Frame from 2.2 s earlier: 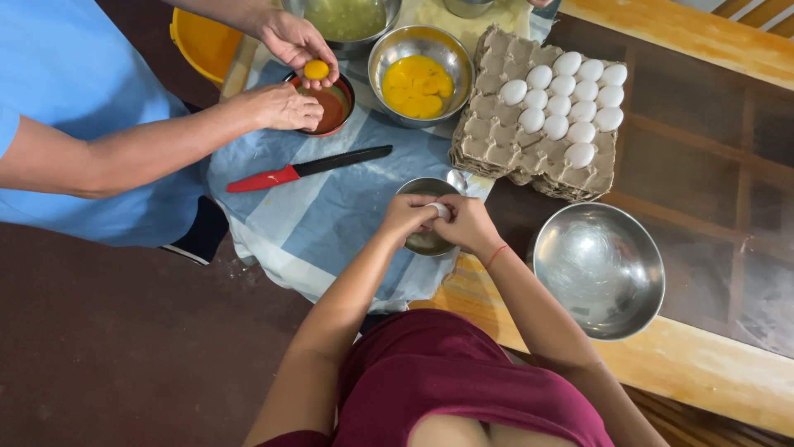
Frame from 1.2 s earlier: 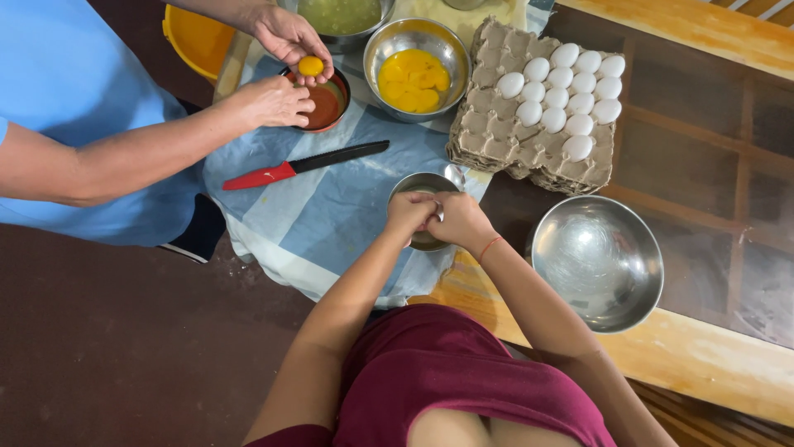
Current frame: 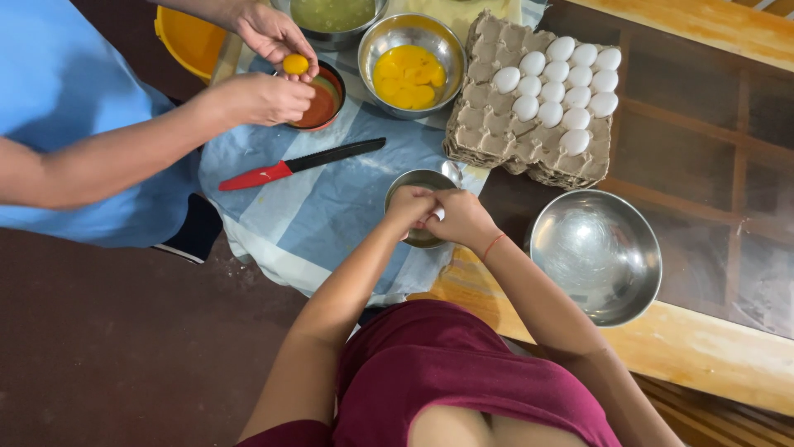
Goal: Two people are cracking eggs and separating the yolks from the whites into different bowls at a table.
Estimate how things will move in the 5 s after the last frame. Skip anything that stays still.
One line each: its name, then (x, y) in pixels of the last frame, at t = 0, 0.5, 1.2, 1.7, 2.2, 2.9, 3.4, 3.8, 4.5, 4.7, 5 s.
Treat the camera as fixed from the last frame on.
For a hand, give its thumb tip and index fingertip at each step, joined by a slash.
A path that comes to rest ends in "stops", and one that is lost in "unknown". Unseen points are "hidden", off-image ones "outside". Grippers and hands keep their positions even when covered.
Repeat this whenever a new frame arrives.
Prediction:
smaller white eggshell half: (440, 212) (439, 201) (435, 194) (436, 196) (435, 196) (436, 197) (436, 197) (437, 195) (442, 192) stops
left hand: (434, 203)/(438, 198) (434, 202)/(437, 191) (436, 199)/(434, 188) (433, 200)/(435, 189) (433, 200)/(433, 190) (432, 202)/(434, 190) (434, 200)/(434, 190) (430, 199)/(433, 187) stops
right hand: (430, 221)/(433, 213) (437, 216)/(432, 195) (433, 204)/(435, 193) (435, 205)/(435, 194) (432, 205)/(433, 195) (435, 203)/(432, 195) (436, 204)/(433, 193) (435, 202)/(434, 190) (439, 202)/(440, 185) stops

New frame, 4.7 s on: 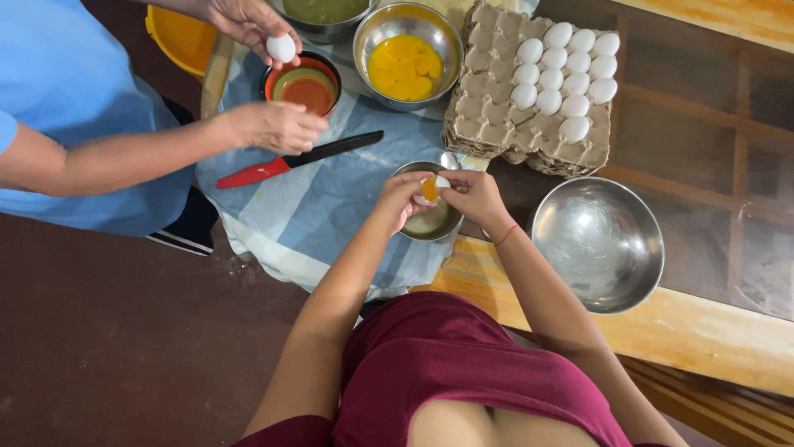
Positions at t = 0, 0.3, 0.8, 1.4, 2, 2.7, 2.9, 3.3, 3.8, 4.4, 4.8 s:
smaller white eggshell half: (443, 183) (447, 183) (451, 187) (452, 184) (464, 162) (446, 154) (443, 221) (399, 267) (413, 252) stops
right hand: (441, 193)/(440, 175) (445, 192)/(444, 173) (455, 187)/(447, 173) (449, 190)/(446, 172) (464, 161)/(463, 147) (450, 152)/(436, 139) (449, 217)/(432, 204) (404, 268)/(394, 256) (416, 260)/(412, 244) (454, 181)/(441, 172) (447, 182)/(436, 175)

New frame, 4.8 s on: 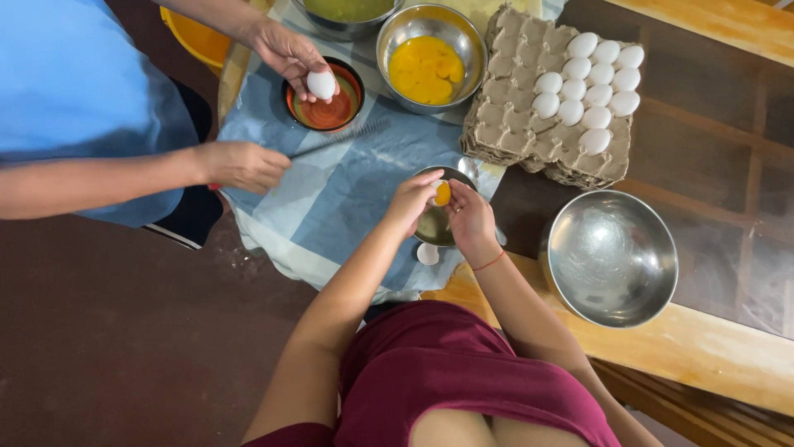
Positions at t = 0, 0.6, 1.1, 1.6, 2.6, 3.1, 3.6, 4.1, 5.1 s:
larger white eggshell half: (437, 191) (438, 188) (441, 184) (444, 183) (429, 189) (432, 189) (392, 209) (408, 248) hidden
egg yolk: (443, 194) (450, 200) (454, 203) (454, 207) (461, 202) (462, 204) (464, 196) (455, 202) (453, 194)
left hand: (435, 193)/(442, 168) (447, 194)/(450, 172) (449, 191)/(453, 169) (444, 193)/(456, 169) (433, 194)/(437, 176) (436, 199)/(440, 177) (392, 211)/(385, 192) (406, 240)/(402, 228) (435, 180)/(443, 179)

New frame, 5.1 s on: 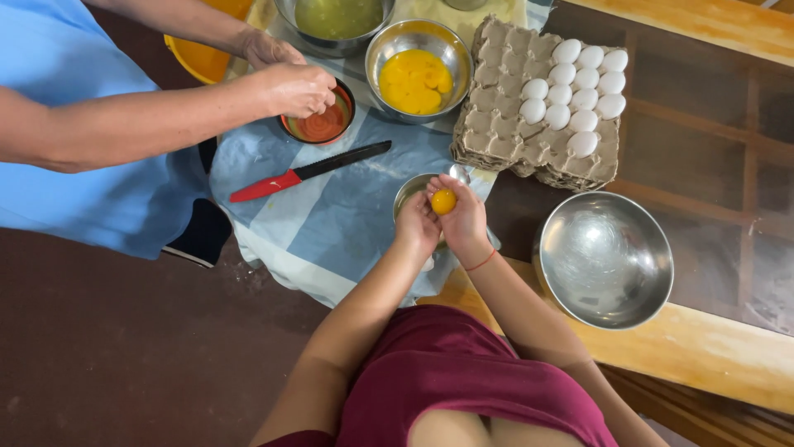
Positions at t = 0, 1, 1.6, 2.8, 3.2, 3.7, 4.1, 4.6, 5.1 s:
egg yolk: (443, 201) (427, 215) (429, 208) (449, 205) (453, 196) (440, 204) (427, 213) (420, 212) (428, 209)
left hand: (426, 188)/(434, 187) (416, 195)/(432, 194) (424, 187)/(433, 184) (418, 191)/(427, 182) (417, 197)/(425, 192) (419, 193)/(430, 189) (414, 194)/(422, 194) (410, 191)/(425, 188) (418, 187)/(430, 181)
right hand: (454, 182)/(441, 175) (471, 159)/(453, 153) (450, 194)/(435, 196) (456, 188)/(441, 184) (461, 179)/(443, 174) (451, 185)/(439, 181) (460, 181)/(443, 177) (458, 196)/(444, 189) (456, 195)/(441, 188)

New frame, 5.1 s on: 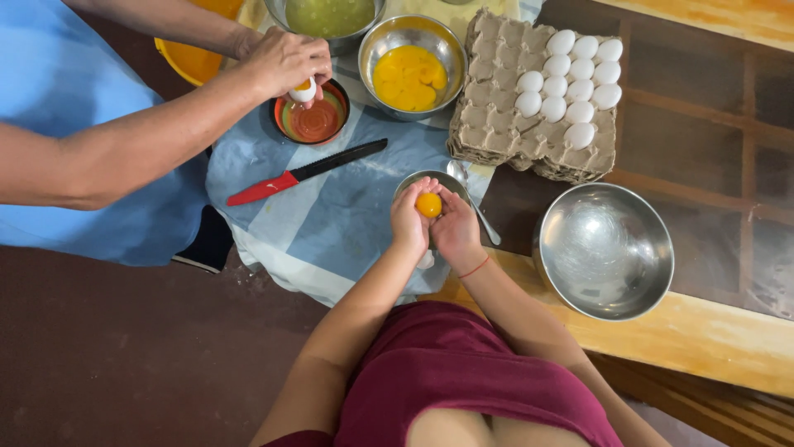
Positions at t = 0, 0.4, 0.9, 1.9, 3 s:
egg yolk: (428, 205) (447, 207) (453, 206) (432, 212) (446, 213)

